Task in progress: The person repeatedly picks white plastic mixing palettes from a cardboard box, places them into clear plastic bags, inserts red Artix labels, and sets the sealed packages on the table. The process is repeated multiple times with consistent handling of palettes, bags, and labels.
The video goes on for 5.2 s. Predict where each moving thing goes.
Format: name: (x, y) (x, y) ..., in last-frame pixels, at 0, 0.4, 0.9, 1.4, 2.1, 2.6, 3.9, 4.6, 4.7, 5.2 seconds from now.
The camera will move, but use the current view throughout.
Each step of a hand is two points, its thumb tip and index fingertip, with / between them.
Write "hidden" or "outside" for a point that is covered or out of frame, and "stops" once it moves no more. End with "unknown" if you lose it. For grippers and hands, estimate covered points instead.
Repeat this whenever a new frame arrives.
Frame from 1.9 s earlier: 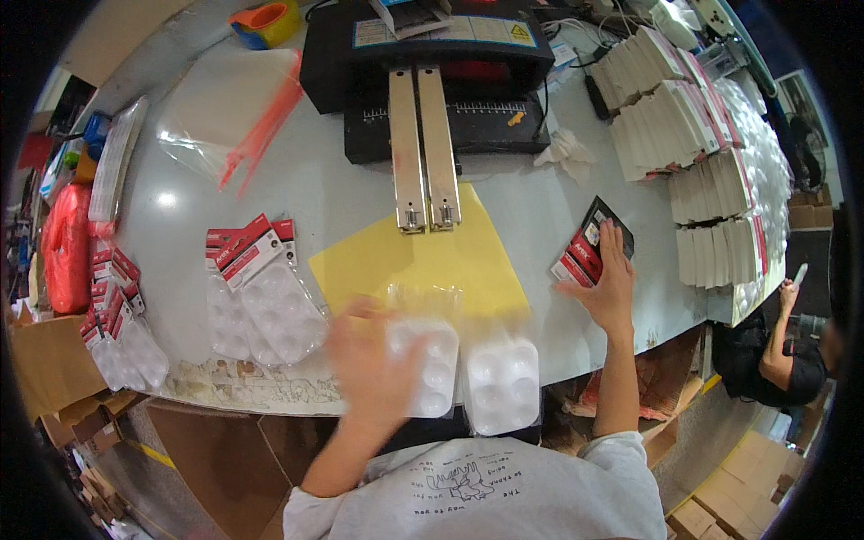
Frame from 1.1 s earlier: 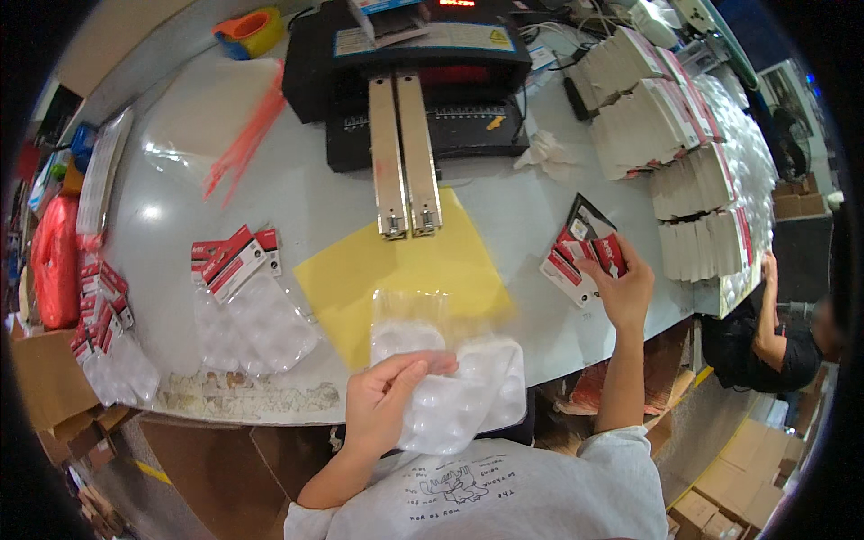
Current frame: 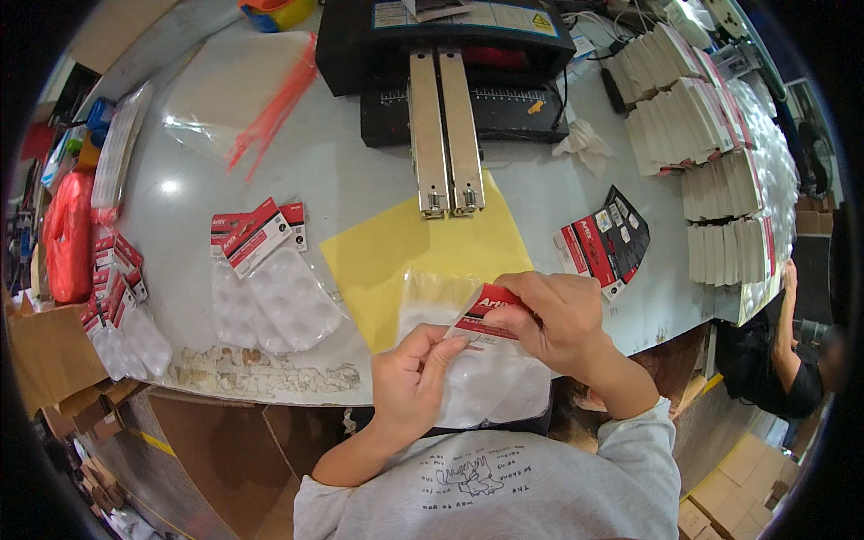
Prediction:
bagged white palette: (466, 385) (448, 365) (445, 371) (446, 337) (305, 288) (322, 271) stops
red Artix header card: (494, 316) (454, 280) (450, 279) (439, 240) (276, 212) stops
bagged white palette: (434, 330) (434, 330) (434, 330) (434, 330) (434, 330) (442, 360) (451, 386) (450, 375) (454, 361) (444, 299)
red Artix header card: hidden hidden hidden hidden hidden hidden (497, 309) (453, 287) (443, 261) (405, 204)
left hand: (456, 337)/(457, 340) (397, 308)/(409, 309) (395, 312)/(406, 309) (393, 269)/(404, 288) (273, 273)/(260, 258) (404, 314)/(392, 313) (449, 340)/(448, 338) (403, 310)/(410, 314) (402, 292)/(409, 299) (391, 230)/(401, 248)
right hand: (484, 316)/(504, 287) (510, 305)/(505, 312) (507, 309)/(501, 317) (492, 259)/(490, 274) (579, 144)/(586, 122) (623, 223)/(635, 205) (483, 331)/(490, 298) (507, 309)/(507, 322) (500, 282)/(499, 300) (487, 218)/(478, 230)

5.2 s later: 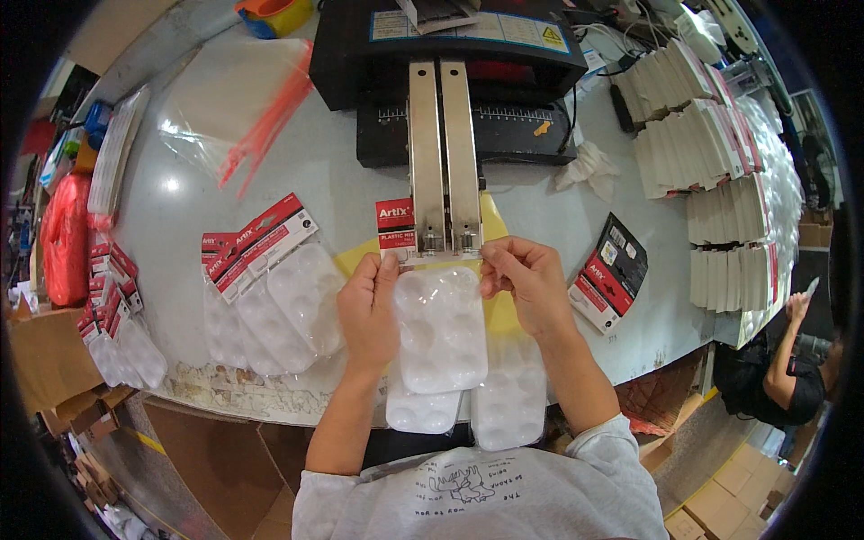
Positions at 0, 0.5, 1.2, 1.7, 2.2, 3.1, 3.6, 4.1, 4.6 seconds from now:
bagged white palette: (440, 329) (300, 343) (300, 343) (300, 343) (300, 343) (300, 343) hidden hidden hidden
red Artix header card: (402, 229) (285, 266) (285, 266) (285, 266) (285, 266) (285, 266) hidden hidden hidden
bagged white palette: (421, 409) (421, 409) (471, 412) (449, 414) (469, 411) (438, 325) (285, 337) stops
red Artix header card: (597, 294) (593, 287) (593, 293) (503, 349) (501, 341) (402, 229) (267, 255) stops
bagged white palette: hidden hidden hidden hidden hidden (421, 407) (421, 407) (427, 403) (448, 421)
red Artix header card: hidden hidden hidden hidden hidden (584, 317) (566, 315) (577, 305) (488, 344)
left hand: (387, 256)/(397, 274) (415, 347)/(391, 334) (450, 363)/(460, 349) (453, 366)/(453, 362) (447, 360)/(445, 356) (385, 251)/(392, 275) (355, 331)/(332, 323) (412, 350)/(409, 352) (440, 364)/(440, 364)
right hand: (487, 245)/(478, 257) (578, 290)/(623, 246) (579, 294)/(608, 252) (488, 358)/(499, 324) (485, 355)/(499, 323) (486, 253)/(476, 260) (556, 319)/(606, 252) (582, 292)/(601, 266) (473, 360)/(486, 325)

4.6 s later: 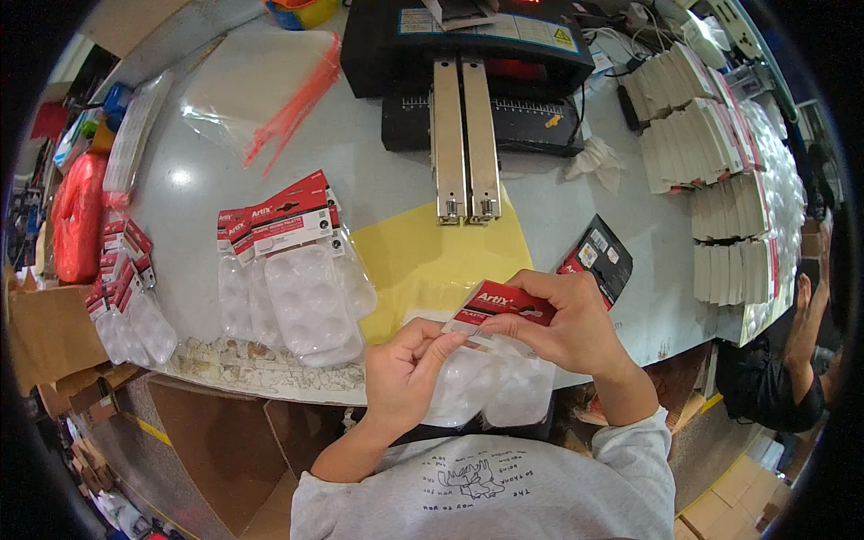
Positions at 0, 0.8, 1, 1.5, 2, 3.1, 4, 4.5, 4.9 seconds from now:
bagged white palette: (463, 385) (451, 372) (459, 320) (419, 318) (240, 317) stops
red Artix header card: (502, 310) (457, 288) (452, 230) (418, 222) (205, 291) stops
bagged white palette: hidden hidden (435, 387) (435, 387) (447, 367) (445, 375) (451, 370) (448, 357) (455, 358)
red Artix header card: hidden hidden hidden (563, 300) (570, 288) (484, 301) (493, 304) (452, 278) (452, 274)
left hand: (454, 336)/(454, 338) (405, 307)/(415, 314) (408, 254)/(418, 271) (358, 240)/(365, 246) (421, 319)/(401, 315) (438, 334)/(440, 332) (447, 334)/(444, 332) (401, 306)/(406, 305) (408, 291)/(414, 302)
right hand: (487, 328)/(500, 297) (510, 315)/(507, 324) (505, 252)/(498, 264) (533, 248)/(541, 227) (568, 287)/(600, 243) (475, 321)/(485, 289) (480, 326)/(488, 291) (505, 314)/(501, 318) (500, 305)/(498, 313)

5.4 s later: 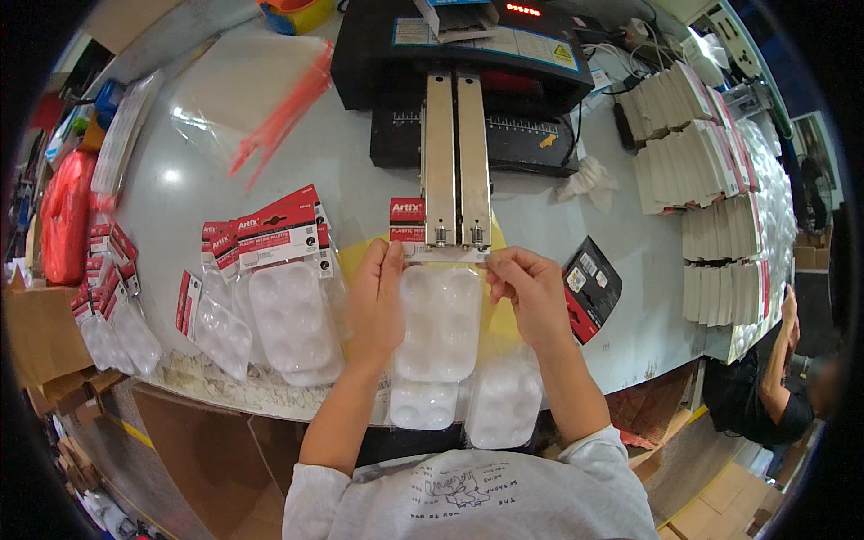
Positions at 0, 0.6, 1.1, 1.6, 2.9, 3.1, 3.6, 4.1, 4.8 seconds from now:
bagged white palette: (437, 323) (441, 322) (441, 331) (404, 343) (186, 320) stops
red Artix header card: (416, 227) (412, 227) (416, 231) (395, 244) (179, 261) stops
bagged white palette: (424, 404) (424, 404) (424, 404) (424, 404) (402, 371) (392, 362) (429, 377) (441, 408) (434, 388)
red Artix header card: hidden hidden hidden (551, 325) (565, 314) (567, 320) (484, 308) (476, 338) (446, 309)
left hand: (394, 249)/(400, 276) (392, 245)/(394, 272) (396, 245)/(399, 269) (352, 260)/(346, 264) (349, 349)/(323, 346) (341, 345)/(328, 345) (380, 315)/(366, 297) (430, 363)/(440, 356) (392, 335)/(398, 331)
right hand: (493, 262)/(483, 268) (488, 253)/(477, 260) (488, 256)/(477, 261) (538, 269)/(530, 265) (557, 320)/(596, 265) (567, 314)/(594, 279) (464, 323)/(471, 297) (476, 354)/(485, 307) (488, 336)/(493, 333)

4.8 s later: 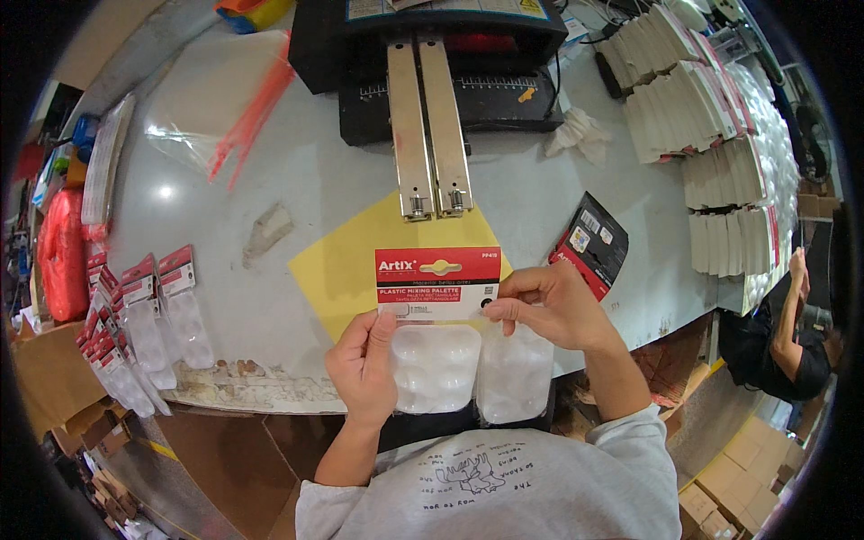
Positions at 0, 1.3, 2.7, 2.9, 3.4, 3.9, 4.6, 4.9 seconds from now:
bagged white palette: (435, 367) (225, 330) stops
red Artix header card: (437, 282) (208, 265) stops
bagged white palette: (516, 378) (516, 378) (433, 370) (438, 381) (436, 297) (270, 325) stops
red Artix header card: hidden (563, 277) (439, 286) (439, 293) (393, 204) (255, 253) stops
bagged white palette: hidden hidden (513, 376) (513, 376) (513, 376) (517, 370) (456, 391) (456, 382)
red Artix header card: hidden hidden hidden hidden (585, 275) (554, 277) (572, 243) (565, 235)
left hand: (386, 316)/(393, 311) (448, 338)/(420, 323) (382, 320)/(391, 313) (383, 323)/(393, 326) (374, 229)/(384, 250) (485, 337)/(461, 319) (435, 335)/(448, 322) (431, 329)/(449, 323)
right hand: (486, 307)/(492, 303) (554, 290)/(604, 221) (497, 318)/(496, 315) (501, 322)/(497, 327) (478, 220)/(474, 229) (549, 293)/(598, 223) (571, 232)/(585, 198) (554, 257)/(590, 185)

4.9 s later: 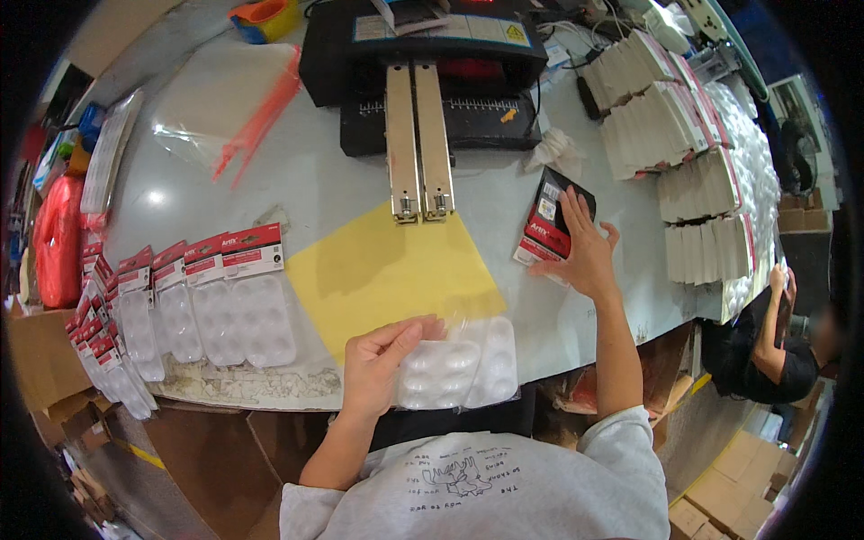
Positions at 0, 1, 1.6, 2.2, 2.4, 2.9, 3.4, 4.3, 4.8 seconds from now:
bagged white palette: (437, 373) (442, 372) (424, 316) (400, 346) (250, 332) (232, 318) (210, 325) (182, 323) (182, 323)
red Artix header card: (543, 246) (461, 309) (408, 230) (390, 246) (227, 251) (208, 260) (190, 266) (170, 264) (170, 264)
bagged white palette: (491, 360) (491, 360) (491, 360) (491, 360) hidden hidden hidden hidden (456, 363)
left hand: (415, 326)/(431, 322) (421, 334)/(421, 334) (372, 249)/(380, 267) (340, 262)/(341, 267) (200, 294)/(193, 291) (128, 386)/(128, 386) (102, 384)/(105, 364) (94, 365)/(91, 358) (448, 347)/(423, 319)
right hand: (533, 267)/(568, 200) (461, 326)/(463, 291) (464, 244)/(457, 260) (452, 264)/(453, 271) (322, 356)/(300, 301) (280, 365)/(241, 316) (253, 372)/(223, 320) (292, 348)/(262, 293) (458, 378)/(499, 336)

